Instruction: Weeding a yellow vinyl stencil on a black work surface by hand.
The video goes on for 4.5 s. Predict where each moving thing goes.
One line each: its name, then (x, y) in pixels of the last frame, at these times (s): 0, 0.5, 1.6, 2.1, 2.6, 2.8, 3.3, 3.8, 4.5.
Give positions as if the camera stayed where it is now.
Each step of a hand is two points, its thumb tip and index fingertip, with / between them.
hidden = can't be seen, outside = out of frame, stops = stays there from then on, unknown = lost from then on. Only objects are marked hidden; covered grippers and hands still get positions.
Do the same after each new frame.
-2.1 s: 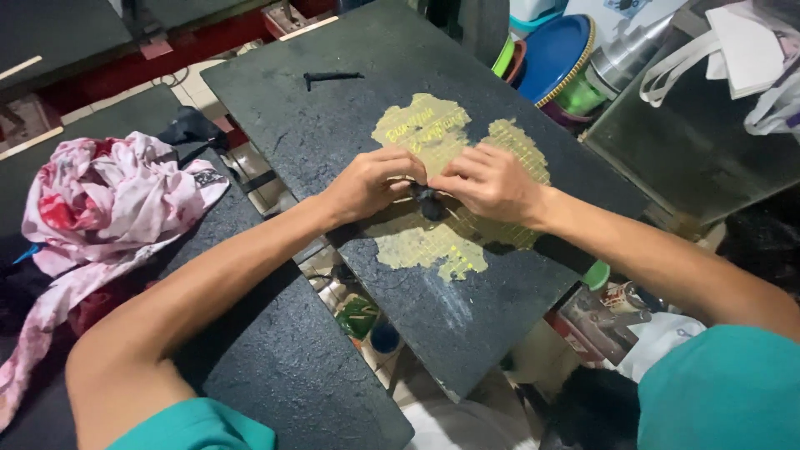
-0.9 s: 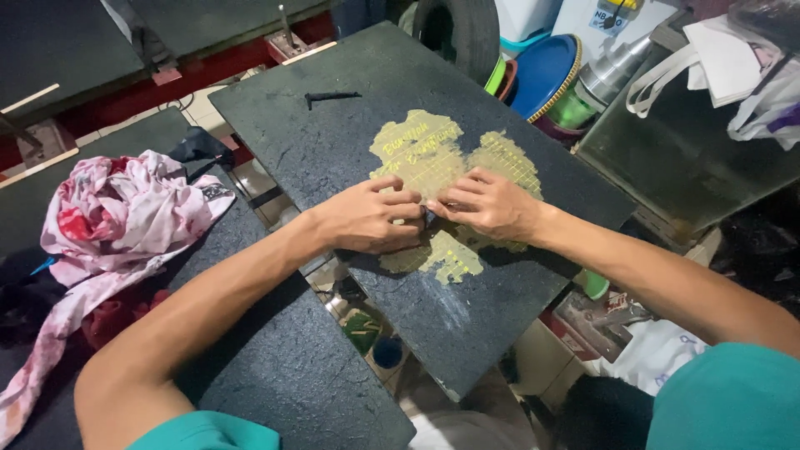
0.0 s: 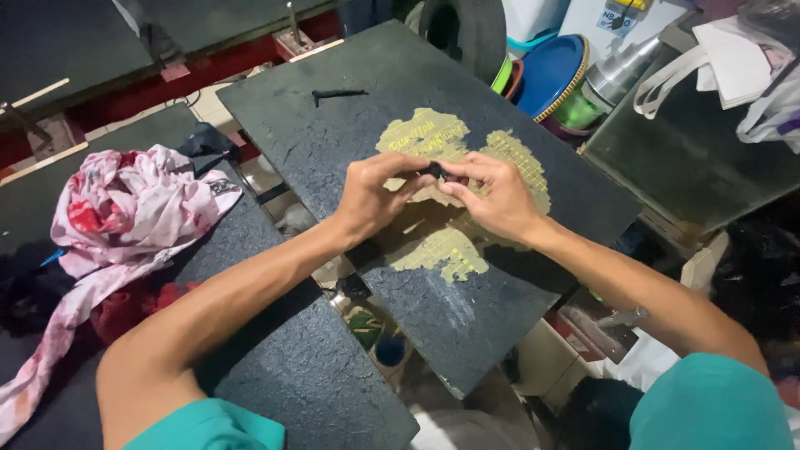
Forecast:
black ball of peeled coating: (434, 170) (422, 153) (420, 146) (410, 138) (426, 157) (429, 167) (471, 123) (485, 112) hidden
left hand: (427, 177)/(432, 161) (420, 151)/(415, 141) (415, 148)/(410, 141) (402, 140)/(399, 134) (423, 152)/(420, 137) (419, 156)/(414, 138) (374, 162)/(353, 168) (371, 202)/(364, 182) (362, 190)/(353, 199)
right hand: (443, 187)/(438, 163) (418, 196)/(428, 153) (429, 147)/(423, 144) (409, 183)/(405, 166) (422, 175)/(430, 125) (418, 184)/(417, 147) (446, 134)/(464, 115) (457, 119)/(477, 102) (488, 91)/(498, 61)

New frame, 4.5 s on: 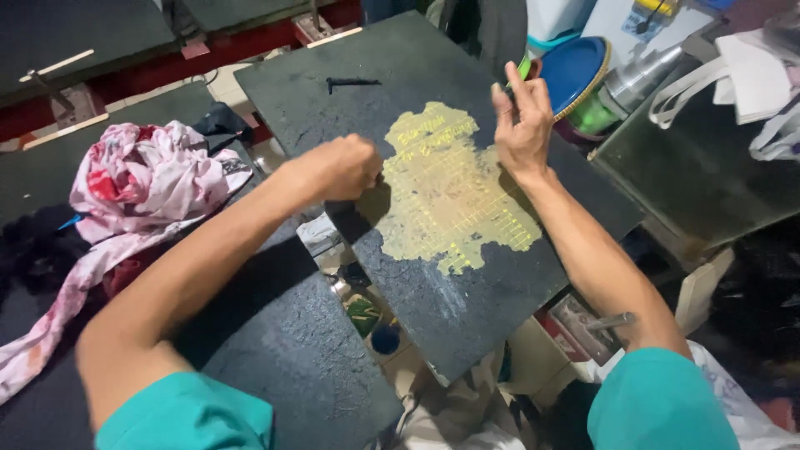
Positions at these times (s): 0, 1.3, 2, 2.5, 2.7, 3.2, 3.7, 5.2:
black ball of peeled coating: hidden (402, 139) (420, 152) stops
left hand: (368, 179)/(359, 187) (363, 177)/(364, 169) (376, 181)/(376, 182) (367, 172)/(364, 167) (375, 166)/(364, 165) (375, 175)/(370, 170) (372, 167)/(365, 165) (372, 177)/(367, 173)
right hand: (499, 91)/(512, 62) (375, 149)/(380, 142) (415, 155)/(410, 141) stops

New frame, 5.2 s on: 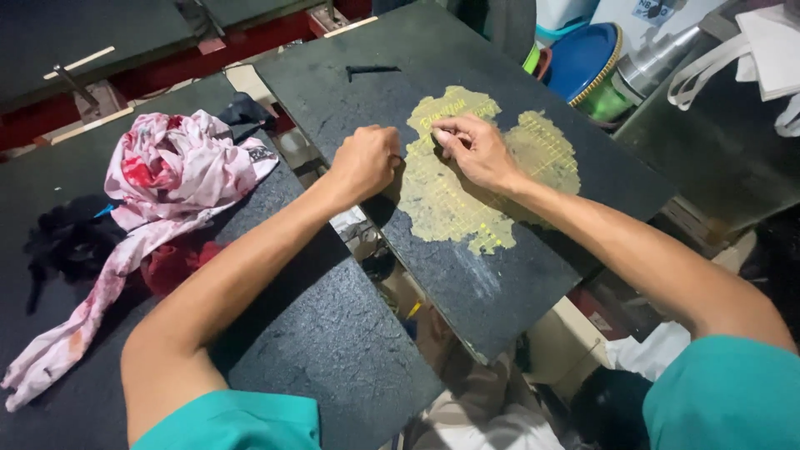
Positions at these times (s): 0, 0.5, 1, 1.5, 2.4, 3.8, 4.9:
black ball of peeled coating: (444, 135) (435, 139) (429, 141) (432, 144) (398, 158) (404, 130) (435, 119)
left hand: (396, 161)/(390, 157) (385, 167)/(387, 154) (397, 164)/(374, 149) (390, 167)/(380, 163) (376, 149)/(367, 150) (377, 153)/(376, 148) (385, 151)/(389, 155)
right hand: (439, 133)/(430, 121) (429, 150)/(425, 125) (426, 151)/(418, 132) (427, 150)/(423, 131) (393, 174)/(385, 158) (397, 140)/(401, 126) (428, 112)/(419, 107)

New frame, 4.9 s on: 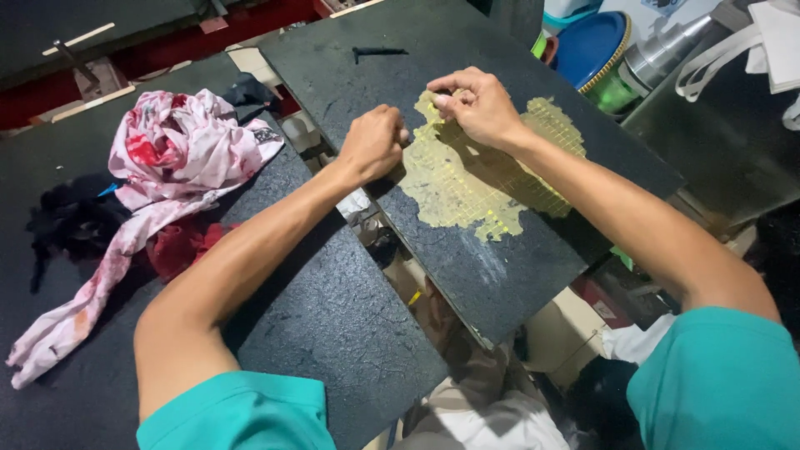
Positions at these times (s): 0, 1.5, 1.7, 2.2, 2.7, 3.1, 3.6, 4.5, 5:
black ball of peeled coating: (445, 103) (449, 115) stops
left hand: (392, 135)/(396, 139) (413, 138)/(404, 129) (410, 131)/(398, 126) (420, 134)/(411, 126) (407, 123)/(400, 121) (423, 138)/(405, 138) (400, 125)/(399, 126) (423, 138)/(405, 135) (398, 126)/(399, 124)

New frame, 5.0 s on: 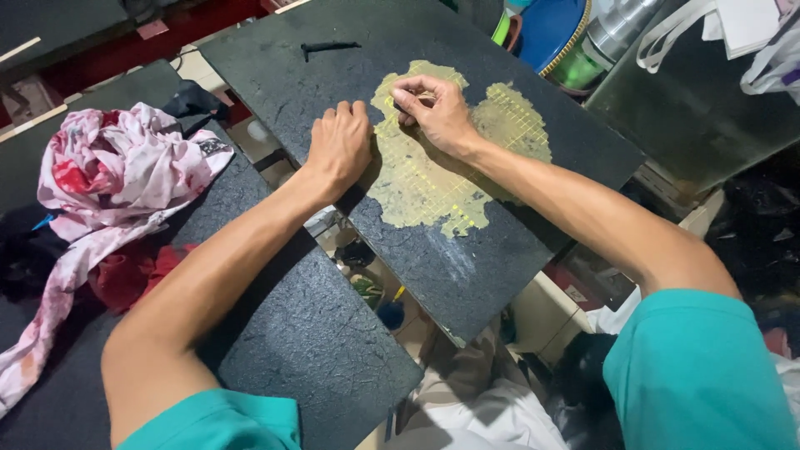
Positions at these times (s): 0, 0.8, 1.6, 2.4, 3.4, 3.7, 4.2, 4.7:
black ball of peeled coating: (408, 115) (406, 112) hidden (362, 131) (370, 128) (358, 133) (377, 118) (397, 101)
left hand: (355, 125)/(357, 123) (359, 122)/(349, 131) (361, 124)/(344, 129) (352, 119)/(345, 130) (360, 125)/(348, 106) (323, 110)/(324, 109) (340, 114)/(332, 125) (354, 147)/(346, 146)
right hand: (394, 95)/(390, 91) (394, 94)/(391, 91) (386, 115)/(375, 103) (367, 148)/(357, 119) (367, 139)/(360, 139) (357, 141)/(347, 129) (308, 27)/outside (383, 115)/(380, 91)

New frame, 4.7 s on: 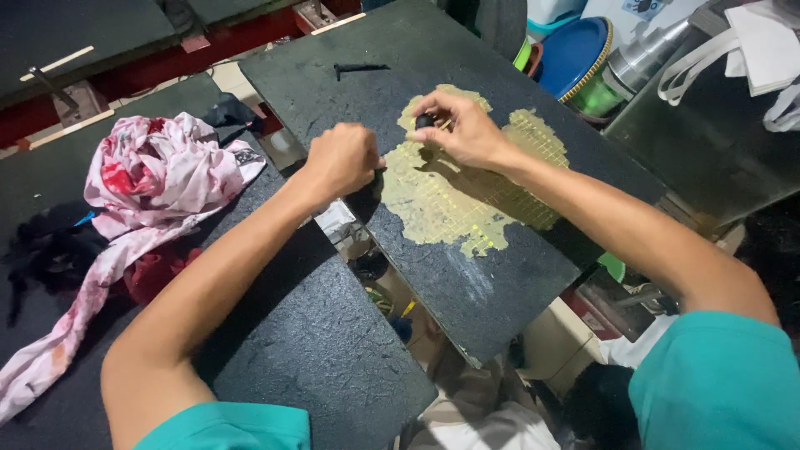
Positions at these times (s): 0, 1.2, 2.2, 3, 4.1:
black ball of peeled coating: (426, 122) (412, 134) hidden (456, 209) (477, 200)
left hand: (380, 163)/(373, 162) (404, 113)/(403, 106) (390, 223)/(414, 217) (411, 225)/(405, 232) (411, 237)/(398, 235)
right hand: (412, 135)/(410, 112) (403, 150)/(410, 110) (553, 204)/(553, 219) (446, 215)/(442, 191) (465, 203)/(470, 181)

